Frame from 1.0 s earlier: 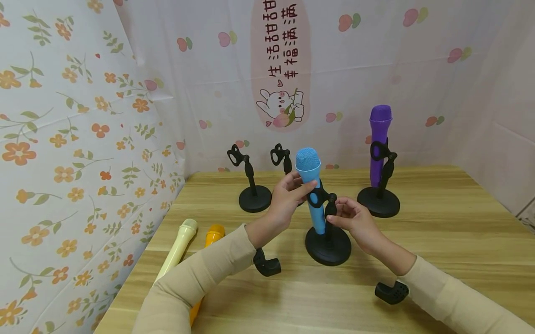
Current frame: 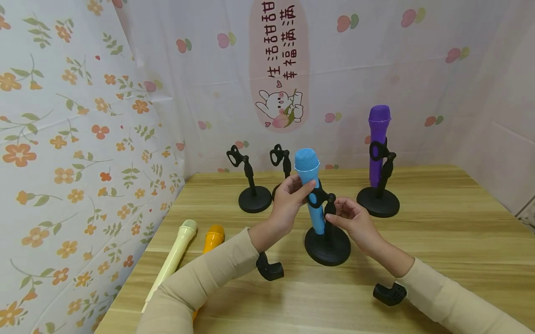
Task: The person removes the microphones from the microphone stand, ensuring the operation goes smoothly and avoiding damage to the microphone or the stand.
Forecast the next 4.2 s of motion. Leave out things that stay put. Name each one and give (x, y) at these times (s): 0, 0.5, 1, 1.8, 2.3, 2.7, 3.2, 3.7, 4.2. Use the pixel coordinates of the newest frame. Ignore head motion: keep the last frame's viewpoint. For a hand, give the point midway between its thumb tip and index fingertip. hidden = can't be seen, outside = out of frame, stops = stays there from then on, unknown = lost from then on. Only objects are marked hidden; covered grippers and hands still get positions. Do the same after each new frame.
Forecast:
blue toy microphone: (313, 193) (313, 193) (313, 193) (313, 192) (311, 189) (311, 188) (308, 187) (307, 184) (305, 184)
left hand: (315, 178) (314, 179) (314, 177) (313, 176) (311, 174) (309, 172) (307, 170) (304, 168) (302, 167)

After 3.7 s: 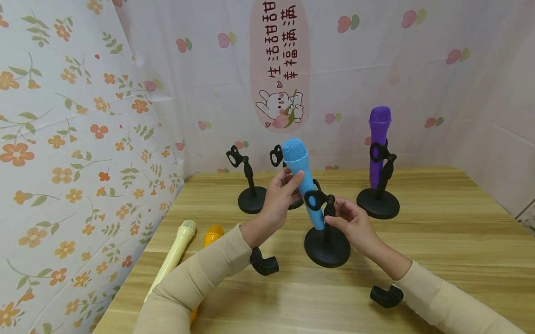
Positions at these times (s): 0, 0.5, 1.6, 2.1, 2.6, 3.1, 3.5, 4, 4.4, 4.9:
blue toy microphone: (307, 186) (305, 185) (299, 185) (297, 187) (296, 191) (294, 193) (291, 201) (286, 207) (283, 211) (278, 217)
left hand: (305, 169) (302, 168) (293, 167) (293, 170) (292, 174) (290, 179) (288, 184) (284, 190) (282, 195) (278, 201)

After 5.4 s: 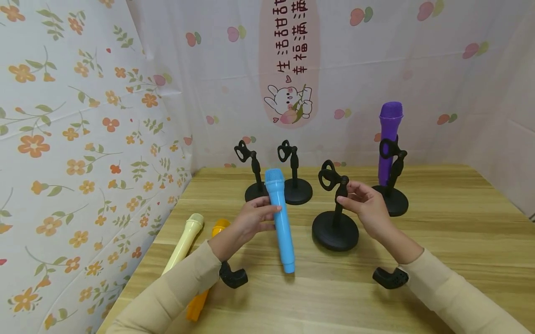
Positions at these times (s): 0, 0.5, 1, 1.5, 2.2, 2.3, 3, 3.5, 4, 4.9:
blue toy microphone: (282, 221) (277, 231) (272, 238) (268, 246) (260, 256) (259, 257) (254, 261) (252, 264) (249, 268) (249, 269)
black microphone stand: (339, 211) (339, 202) (339, 193) (338, 183) (337, 175) (336, 174) (335, 168) (336, 168) (334, 169) (331, 170)
left hand: (281, 202) (278, 210) (275, 218) (272, 225) (265, 235) (264, 237) (258, 242) (256, 245) (254, 248) (253, 249)
right hand: (343, 194) (345, 184) (344, 173) (341, 164) (339, 154) (338, 153) (338, 148) (338, 148) (337, 150) (334, 151)

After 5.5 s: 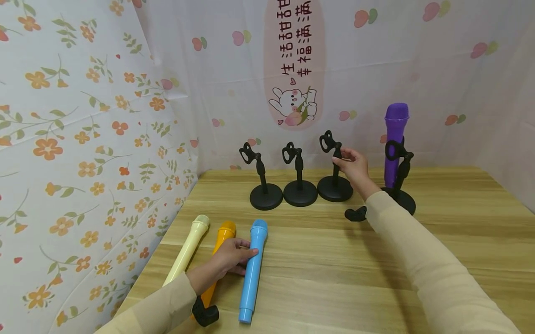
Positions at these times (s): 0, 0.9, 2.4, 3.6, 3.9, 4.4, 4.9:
left hand: (257, 250) (259, 251) (257, 225) (322, 192) (335, 184) (354, 169) (369, 156)
right hand: (339, 153) (339, 153) (351, 160) (374, 177) (383, 181) (402, 182) (412, 177)

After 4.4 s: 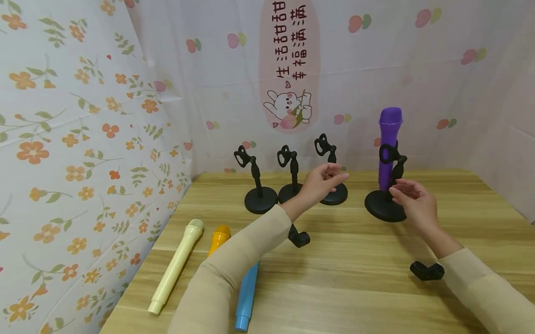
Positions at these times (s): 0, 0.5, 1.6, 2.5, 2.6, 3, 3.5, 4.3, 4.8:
purple toy microphone: (387, 149) (387, 149) (387, 150) (388, 151) (388, 151) (387, 151) (386, 151) (385, 154) (380, 160)
black microphone stand: (395, 179) (395, 179) (393, 185) (394, 185) (395, 185) (395, 184) (395, 185) (395, 191) (391, 198)
left hand: (349, 172) (364, 159) (388, 140) (395, 134) (395, 135) (393, 135) (391, 135) (390, 138) (384, 144)
right hand: (396, 185) (406, 180) (401, 170) (398, 170) (398, 170) (399, 170) (398, 170) (398, 176) (393, 182)

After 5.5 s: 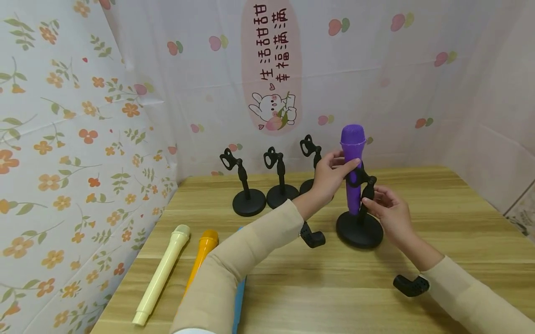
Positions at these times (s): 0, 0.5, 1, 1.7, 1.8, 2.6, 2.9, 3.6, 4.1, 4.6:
purple toy microphone: (354, 171) (347, 178) (343, 185) (336, 189) stops
black microphone stand: (364, 210) (358, 218) (354, 224) (349, 229) stops
left hand: (357, 156) (351, 163) (347, 170) (340, 175) stops
right hand: (369, 194) (364, 202) (361, 207) (354, 213) stops

